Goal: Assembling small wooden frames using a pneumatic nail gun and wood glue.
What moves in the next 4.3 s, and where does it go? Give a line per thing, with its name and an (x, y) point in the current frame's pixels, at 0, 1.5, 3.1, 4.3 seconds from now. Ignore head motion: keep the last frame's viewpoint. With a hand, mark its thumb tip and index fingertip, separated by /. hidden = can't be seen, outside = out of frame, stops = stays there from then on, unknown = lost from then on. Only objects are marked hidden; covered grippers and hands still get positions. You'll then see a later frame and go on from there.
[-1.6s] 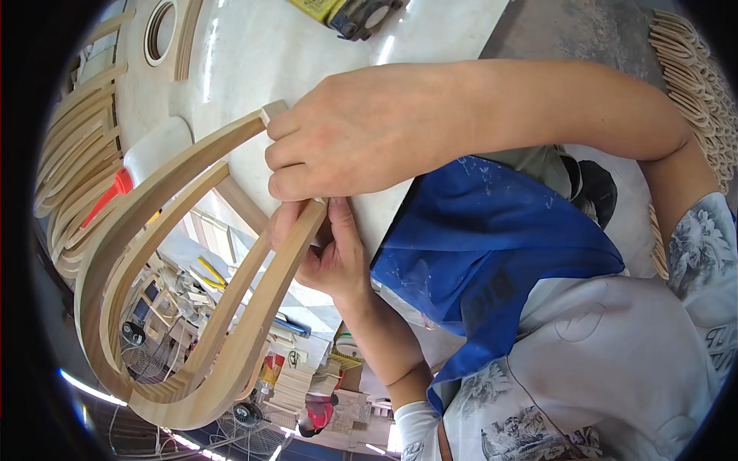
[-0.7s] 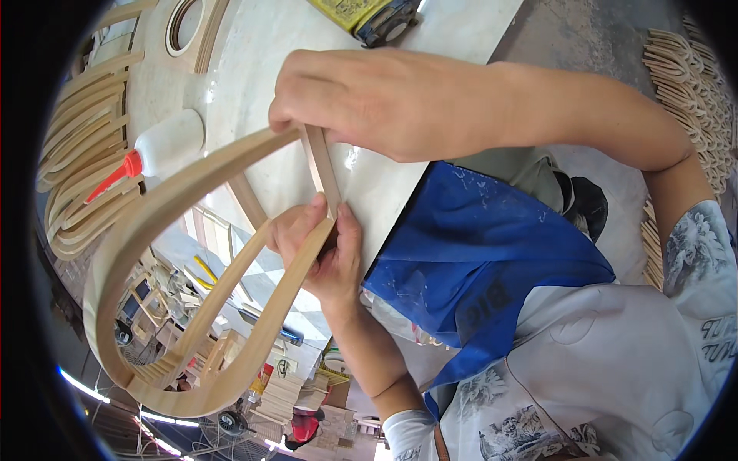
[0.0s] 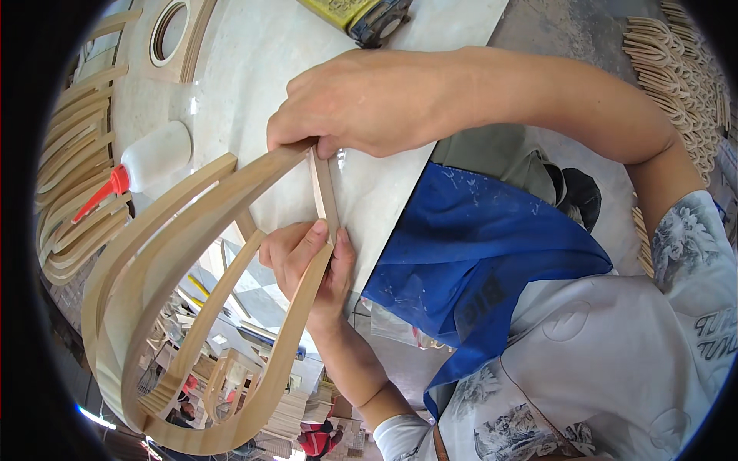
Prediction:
arched wooden frame: (208, 294) (203, 276) (193, 269) hidden
short wooden strip: (323, 190) (316, 189) (314, 178) hidden
yellow pneumatic nail gun: (360, 18) hidden hidden (423, 203)
right hand: (338, 139)/(319, 144) (314, 141)/(301, 134) (368, 86)/(330, 83) (424, 239)/(407, 243)

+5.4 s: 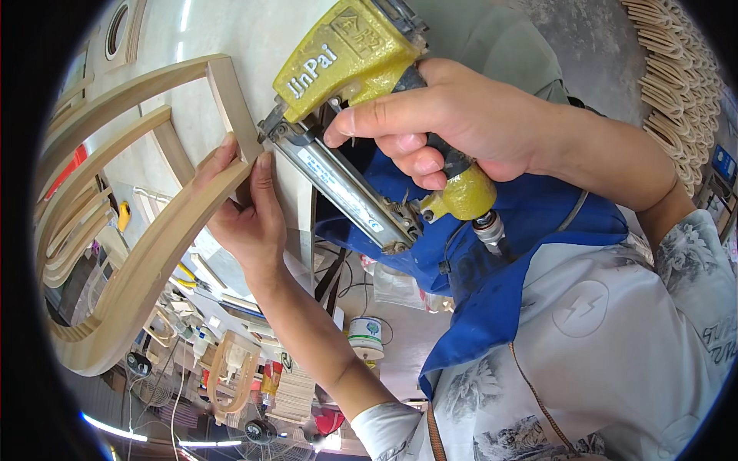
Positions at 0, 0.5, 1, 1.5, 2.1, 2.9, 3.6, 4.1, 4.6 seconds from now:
arched wooden frame: (133, 202) (134, 202) (132, 202) (133, 212) (129, 221) (125, 205) (128, 203) (125, 210) (123, 212)
short wooden strip: (234, 106) (232, 107) (233, 108) (242, 117) (245, 132) (243, 138) (244, 138) (239, 143) (240, 145)
yellow pneumatic nail gun: (367, 115) (363, 117) (358, 111) outside (345, 110) (331, 140) (321, 94) (316, 12) (314, 16)
left hand: (260, 158)/(231, 141) (261, 159)/(230, 141) (260, 161)/(230, 142) (215, 167)/(187, 135) (213, 104)/(191, 77) (229, 97)/(207, 75) (223, 101)/(204, 77) (223, 104)/(204, 80) (223, 109)/(205, 84)
right hand: (342, 126)/(344, 151) (338, 134)/(339, 158) (350, 150)/(376, 178) (513, 1)/(523, 24) (457, 197)/(444, 222) (466, 153)/(462, 169) (411, 52)/(408, 44) (312, 0)/outside (327, 3)/outside

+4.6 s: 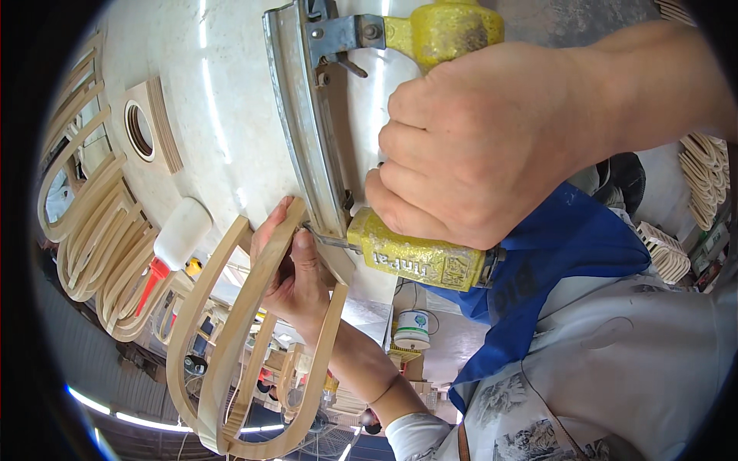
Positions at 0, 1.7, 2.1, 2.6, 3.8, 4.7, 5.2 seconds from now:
arched wooden frame: (251, 332) (214, 330) (224, 331) (224, 331) (239, 331) (233, 330) hidden
short wooden strip: (326, 254) hidden (263, 281) (263, 281) hidden hidden hidden
short wooden strip: hidden (262, 274) (278, 305) (398, 291) (288, 195) (310, 202) hidden
yellow pneumatic nail gun: (386, 196) (254, 111) (254, 111) (254, 111) (254, 111) (254, 111) (264, 117)
left hand: (306, 231)/(280, 208) (270, 278)/(258, 275) (288, 307)/(280, 304) (388, 274)/(349, 287) (346, 246)/(317, 253) (347, 249)/(324, 251) unknown
right hand: (392, 167)/(399, 160) (324, 271)/(310, 266) (424, 274)/(398, 273) (414, 277)/(385, 280) (329, 240)/(328, 243) (274, 63)/(218, 66) (306, 126)/(353, 111)

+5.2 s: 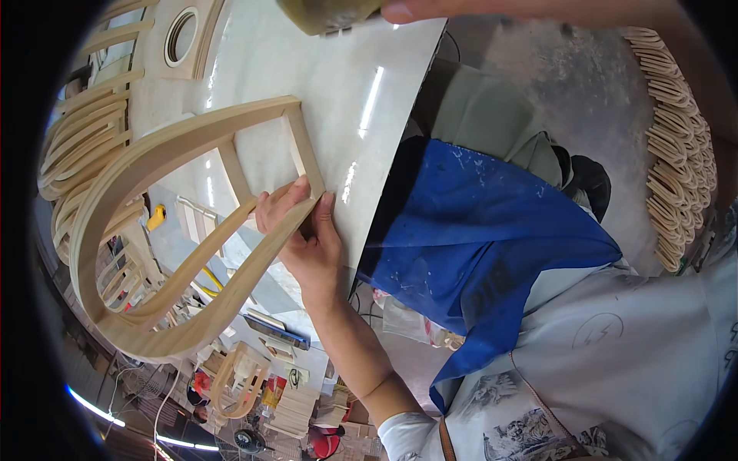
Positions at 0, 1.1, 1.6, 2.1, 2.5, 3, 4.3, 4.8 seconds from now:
arched wooden frame: hidden (196, 220) (195, 217) (193, 219) (193, 215) (182, 213) (207, 203) (207, 199)
yellow pneumatic nail gun: (329, 14) (402, 165) (403, 163) (404, 165) (437, 68) (373, 121) (388, 103) (380, 108)
right hand: (370, 9)/(398, 19) (391, 174)/(402, 194) (391, 173)/(402, 192) (398, 172)/(404, 187) (396, 17)/(404, 54) (417, 57)/(421, 57) (420, 88)/(393, 79) (411, 91)/(393, 82)

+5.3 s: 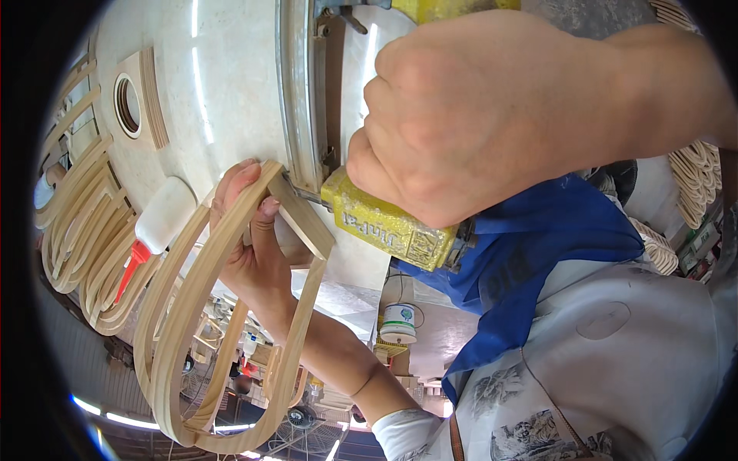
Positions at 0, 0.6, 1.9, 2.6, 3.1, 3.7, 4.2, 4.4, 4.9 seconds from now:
arched wooden frame: (226, 311) (225, 312) (220, 300) (239, 280) (315, 340) (313, 372) (331, 373) (328, 377) (320, 381)
yellow pneumatic nail gun: (369, 173) (379, 177) (215, 65) (237, 50) stops
white glue bottle with red nozzle: (163, 218) (163, 218) (163, 218) (163, 218) (163, 218) (163, 218) (167, 172) (171, 189) outside
right hand: (398, 138)/(384, 130) (388, 145)/(395, 138) (349, 46)/(335, 25) (338, 272)/(338, 250) (371, 356)/(365, 342) (418, 351)/(444, 340) (161, 149)/(185, 178) (153, 165)/(179, 179) outside

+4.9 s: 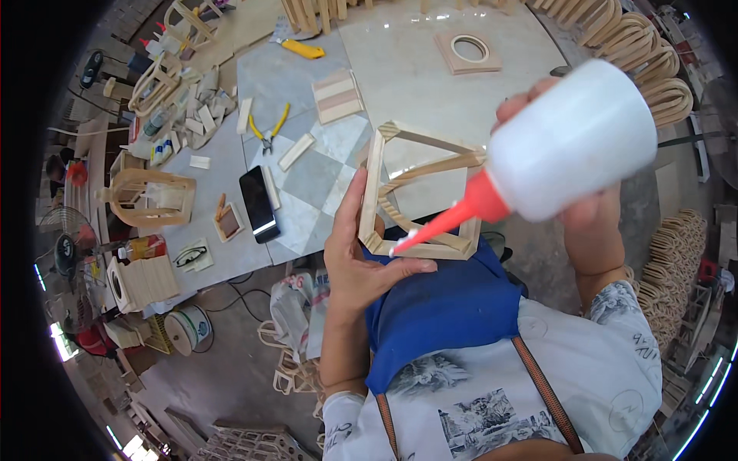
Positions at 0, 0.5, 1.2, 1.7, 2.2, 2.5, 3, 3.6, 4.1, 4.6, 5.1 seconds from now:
arched wooden frame: (424, 190) (428, 196) (421, 198) (424, 199) (421, 208) (414, 209) (400, 208) (389, 203) (388, 200) (390, 197) (410, 204)
white glue bottle with red nozzle: (559, 148) (537, 194) (521, 202) (524, 191) (540, 125) (551, 101) (588, 130) (598, 167) (603, 195) (583, 234) (562, 240)
left hand: (430, 266)/(356, 175) (437, 271)/(364, 177) (437, 272)/(362, 178) (436, 277)/(368, 182) (429, 277)/(356, 188) (424, 277)/(345, 187) (416, 278)/(332, 186) (400, 268)/(337, 197) (400, 267)/(338, 199) (404, 264)/(339, 195) (425, 271)/(337, 181)
right hand: (581, 192)/(528, 87) (539, 299)/(544, 149) (521, 306)/(544, 166) (484, 249)/(512, 156) (495, 174)/(528, 105) (506, 144)/(536, 84) (550, 149)/(578, 100) unknown

